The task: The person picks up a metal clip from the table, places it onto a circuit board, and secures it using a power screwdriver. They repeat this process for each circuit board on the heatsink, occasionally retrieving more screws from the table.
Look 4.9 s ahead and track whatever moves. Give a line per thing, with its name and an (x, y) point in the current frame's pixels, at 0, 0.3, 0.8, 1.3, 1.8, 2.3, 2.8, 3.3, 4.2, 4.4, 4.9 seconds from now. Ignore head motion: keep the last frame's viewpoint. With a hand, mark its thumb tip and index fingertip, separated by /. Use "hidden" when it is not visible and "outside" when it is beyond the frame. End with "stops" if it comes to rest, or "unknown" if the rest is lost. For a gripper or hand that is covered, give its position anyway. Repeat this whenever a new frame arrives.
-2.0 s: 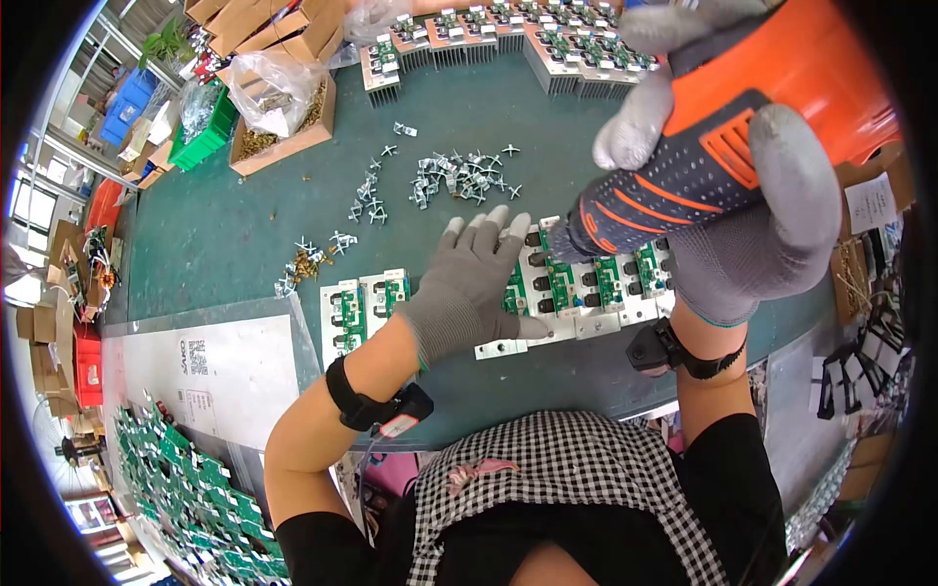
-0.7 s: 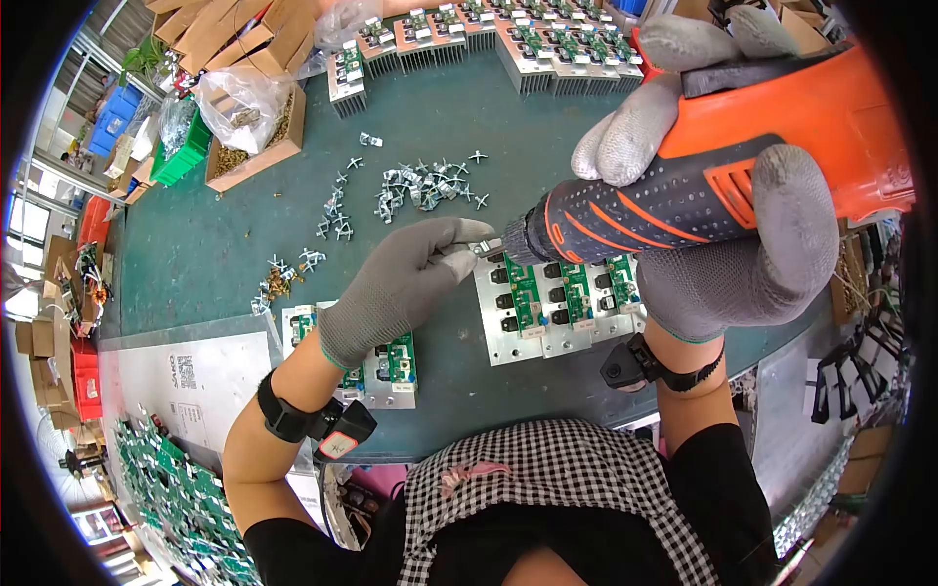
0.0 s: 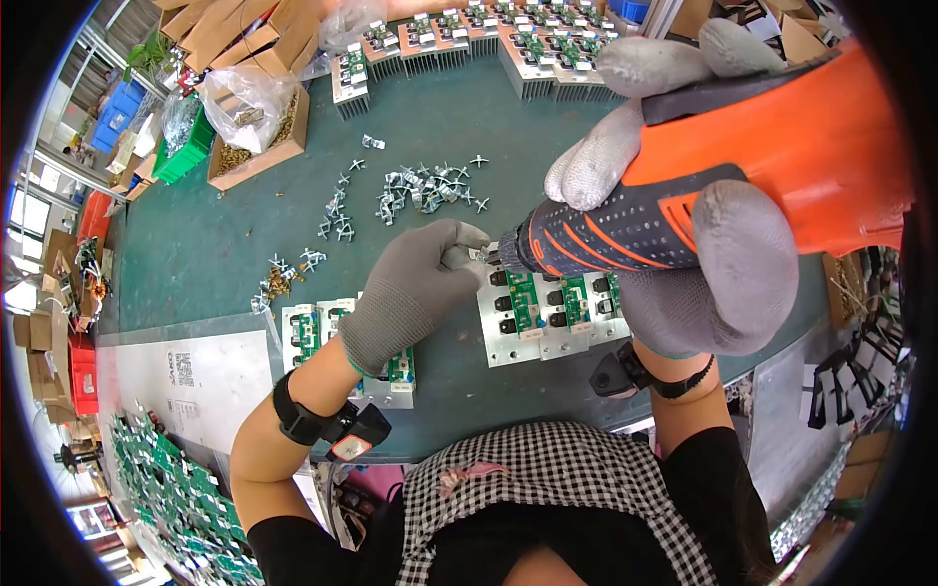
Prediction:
orange and black power screwdriver: (703, 179) (703, 150) (665, 120) (618, 109) (577, 112) (714, 95) (742, 187) (745, 220) (667, 208) (633, 207) (681, 177)
metal clip with screw: (481, 253) (483, 251) (489, 247) (486, 270) (487, 270) (496, 269) hidden hidden hidden hidden hidden
metal clip with screw: hidden hidden hidden hidden hidden hidden (491, 258) (490, 281) (495, 320) (490, 320) (503, 312)
left hand: (472, 271)/(474, 248) (479, 266)/(474, 245) (484, 270)/(483, 243) (486, 279)/(488, 254) (488, 279)/(485, 259) (474, 203)/(473, 193) (493, 275)/(484, 249) (493, 301)/(485, 272) (502, 327)/(492, 313) (500, 326)/(494, 312) (487, 304)/(487, 289)
right hand: (716, 192)/(666, 63) (686, 146)/(643, 44) (592, 149)/(593, 38) (486, 163)/(568, 42) (482, 152)/(491, 64) (682, 132)/(673, 44) (770, 193)/(724, 110) (741, 231)/(698, 87) (549, 254)/(566, 119) (513, 266)/(530, 118) (584, 225)/(572, 72)

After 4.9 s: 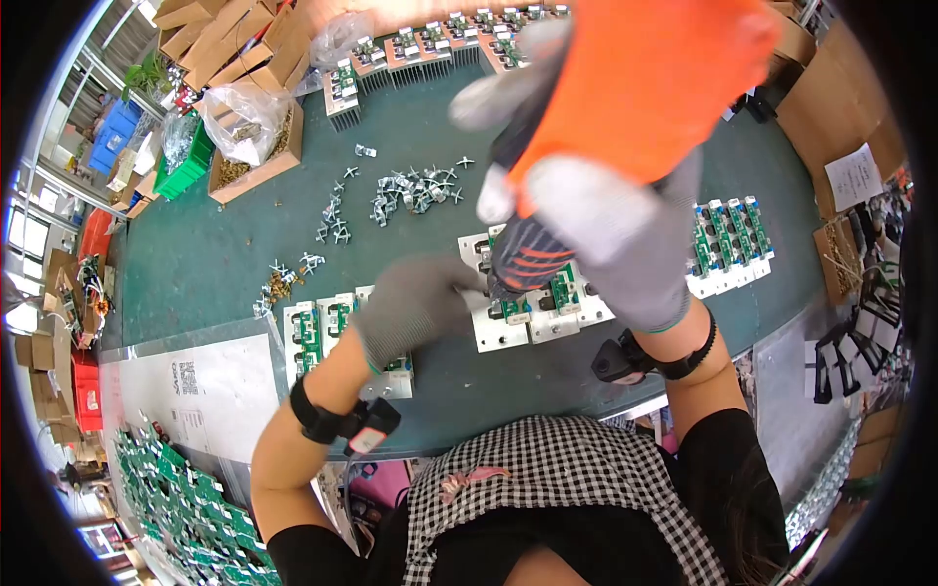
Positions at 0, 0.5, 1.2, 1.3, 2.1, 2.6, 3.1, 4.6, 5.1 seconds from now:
orange and black power screwdriver: (616, 125) (713, 42) (804, 143) (745, 153) (716, 123) (681, 102) (630, 92) (618, 90) (612, 92)
metal clip with screw: hidden hidden (512, 250) (509, 259) (530, 239) (543, 236) (547, 242) (547, 269) (539, 258)
left hand: (478, 291)/(477, 278) (446, 181)/(446, 167) (499, 270)/(501, 232) (501, 279)/(501, 241) (529, 259)/(520, 239) (530, 252)/(529, 236) (523, 254)/(531, 236) (524, 206)/(520, 175) (535, 257)/(529, 248)
right hand: (537, 173)/(515, 55) (699, 111)/(708, 55) (737, 164)/(731, 87) (726, 161)/(716, 84) (674, 136)/(669, 51) (621, 127)/(631, 42) (569, 119)/(565, 89) (553, 120)/(545, 89) (560, 97)/(546, 48)

